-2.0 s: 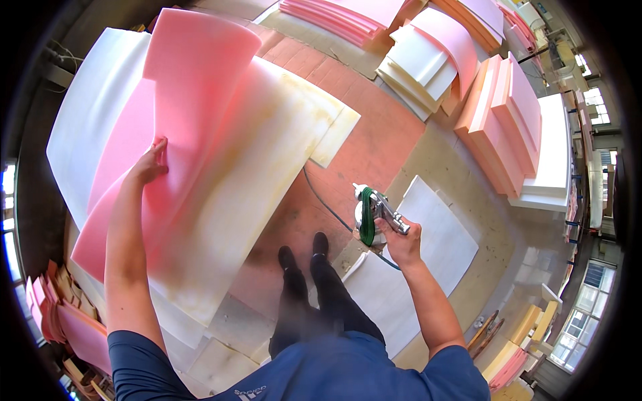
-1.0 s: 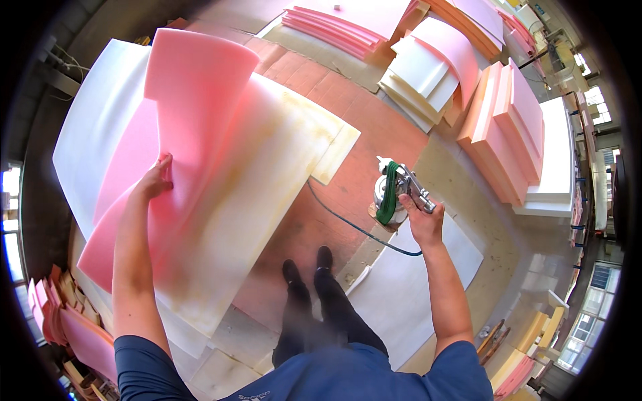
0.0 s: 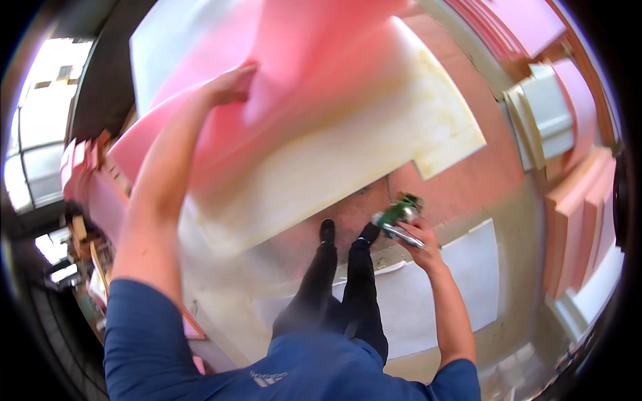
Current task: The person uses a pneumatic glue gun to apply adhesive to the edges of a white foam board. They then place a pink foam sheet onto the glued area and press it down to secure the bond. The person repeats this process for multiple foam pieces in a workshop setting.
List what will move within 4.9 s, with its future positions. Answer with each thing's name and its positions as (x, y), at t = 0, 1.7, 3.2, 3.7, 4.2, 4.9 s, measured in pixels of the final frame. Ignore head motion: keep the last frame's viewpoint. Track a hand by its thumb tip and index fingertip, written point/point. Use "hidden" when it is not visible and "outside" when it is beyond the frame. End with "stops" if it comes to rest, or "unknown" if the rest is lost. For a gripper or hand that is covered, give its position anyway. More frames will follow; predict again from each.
pink notched foam sheet: (256, 65) (254, 70) (319, 84) (327, 85) (331, 86) (335, 90)
green and silver glue spray gun: (399, 216) hidden hidden (442, 172) stops
left hand: (242, 98)/(257, 65) (257, 112)/(265, 84) (248, 209)/(238, 193) (244, 227)/(238, 208) (254, 226)/(249, 217) (260, 226)/(258, 218)
right hand: (400, 240)/(400, 224) (427, 158)/(432, 150) (431, 136)/(427, 167) (422, 160)/(420, 187) (422, 167)/(421, 188) (419, 167)/(419, 185)

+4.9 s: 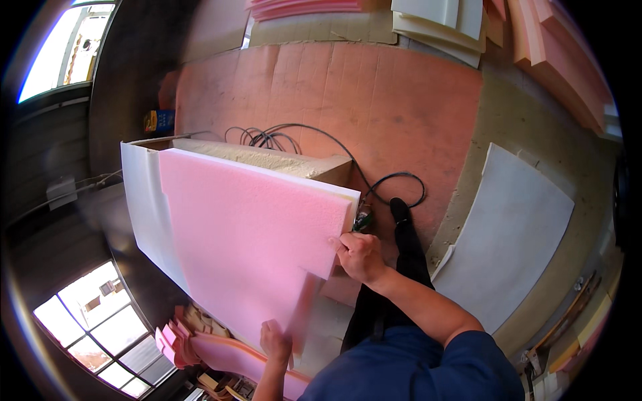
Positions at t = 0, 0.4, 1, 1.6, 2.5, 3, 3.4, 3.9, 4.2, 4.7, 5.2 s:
pink notched foam sheet: (248, 231) (247, 234) (234, 239) (248, 232) stops
right hand: (332, 241)/(346, 250) (332, 244)/(345, 254) (310, 268)/(326, 276) (328, 245)/(342, 254) (334, 240)/(347, 249) (333, 239)/(346, 249) (341, 232)/(368, 207) (330, 242)/(354, 214) (330, 241)/(353, 223) (334, 237)/(349, 231) (340, 232)/(348, 231)

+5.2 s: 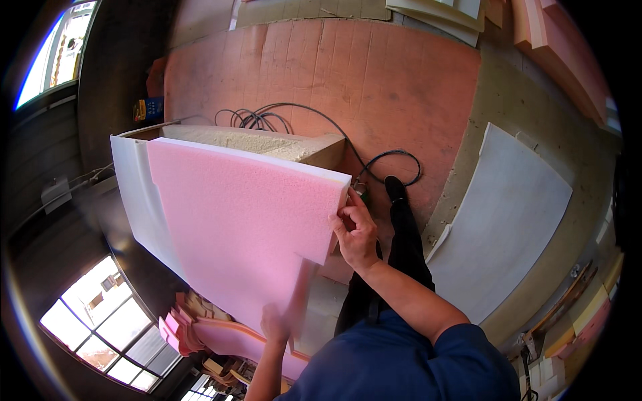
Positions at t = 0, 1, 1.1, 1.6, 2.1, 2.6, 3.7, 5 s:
pink notched foam sheet: (240, 218) (239, 218) (240, 218) (245, 220) (240, 251) (244, 259) (243, 242) (241, 232)
left hand: (282, 313)/(275, 307) (282, 314)/(275, 308) (281, 315)/(275, 308) (281, 316)/(274, 306) (289, 310)/(279, 304) (292, 304)/(286, 299) (295, 300)/(285, 295) (289, 298)/(281, 292)
right hand: (332, 217)/(341, 215) (336, 212)/(341, 211) (337, 212)/(342, 212) (360, 219)/(364, 215) (331, 228)/(346, 240) (340, 219)/(347, 229) (347, 219)/(358, 227) (333, 197)/(349, 203)

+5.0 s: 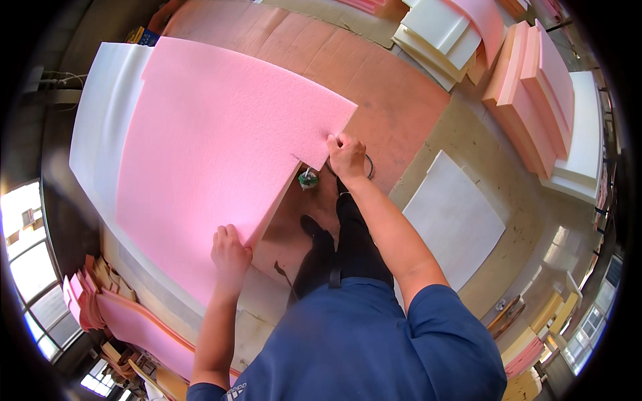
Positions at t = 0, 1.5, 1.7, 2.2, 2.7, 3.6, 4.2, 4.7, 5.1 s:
pink notched foam sheet: (219, 145) (177, 212) (173, 222) (180, 209) (190, 212) (186, 244) (184, 252) stops
left hand: (240, 246)/(234, 235) (196, 285)/(203, 281) (188, 286)/(196, 279) (182, 290)/(182, 281) (182, 293)/(180, 285) (189, 288)/(187, 281) (199, 289)/(190, 281) (205, 290)/(194, 280) (211, 291)/(200, 282)
right hand: (328, 136)/(338, 148) (259, 207)/(263, 209) (260, 206)/(263, 209) (267, 204)/(271, 208) (284, 180)/(287, 193) (283, 204)/(262, 195) (275, 220)/(260, 208) (269, 234)/(252, 222) (257, 255)/(240, 243)

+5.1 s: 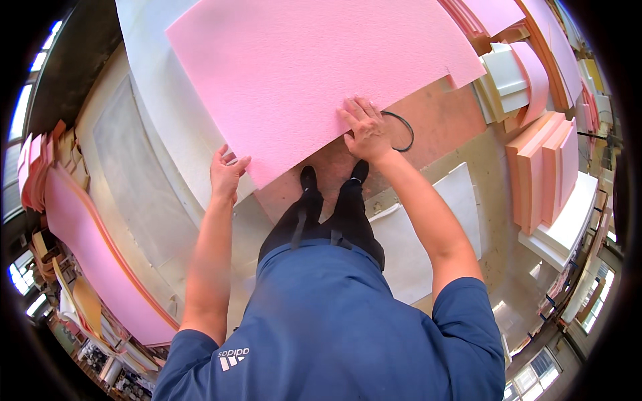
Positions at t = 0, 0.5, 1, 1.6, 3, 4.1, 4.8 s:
pink notched foam sheet: (308, 62) (310, 63) (312, 62) (312, 61) (451, 29) (421, 21) (388, 16)
left hand: (249, 157)/(230, 147) (252, 164)/(246, 166) (251, 163)/(247, 169) (250, 163)/(246, 170) (464, 80)/(461, 69) (465, 77)/(462, 70) (458, 77)/(453, 71)
right hand: (348, 132)/(341, 110) (317, 159)/(306, 144) (310, 156)/(306, 152) (308, 156)/(301, 148) (446, 84)/(439, 81) (452, 77)/(444, 71) (437, 80)/(432, 74)

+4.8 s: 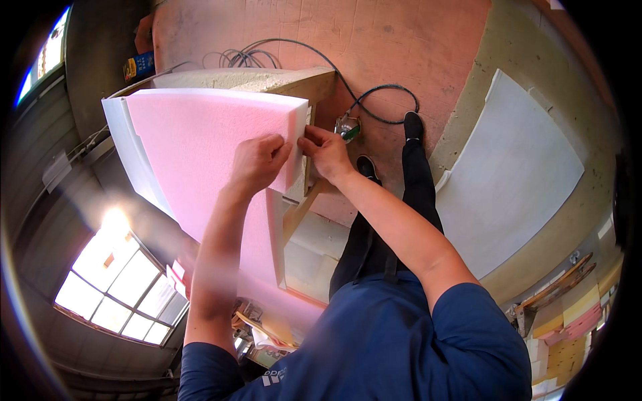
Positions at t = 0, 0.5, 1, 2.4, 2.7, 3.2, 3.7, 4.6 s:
left hand: (289, 145)/(275, 155) (289, 169)/(276, 178) (282, 170)/(266, 177) (280, 163)/(268, 154) (315, 126)/(286, 92) (309, 172)/(267, 157) (284, 190)/(254, 191) (263, 241)/(252, 243)
right hand: (299, 140)/(296, 126) (301, 157)/(297, 143) (297, 159)/(294, 145) (308, 143)/(301, 132) (316, 114)/(299, 115) (381, 90)/(367, 87) (254, 178)/(249, 147) (258, 254)/(248, 245)

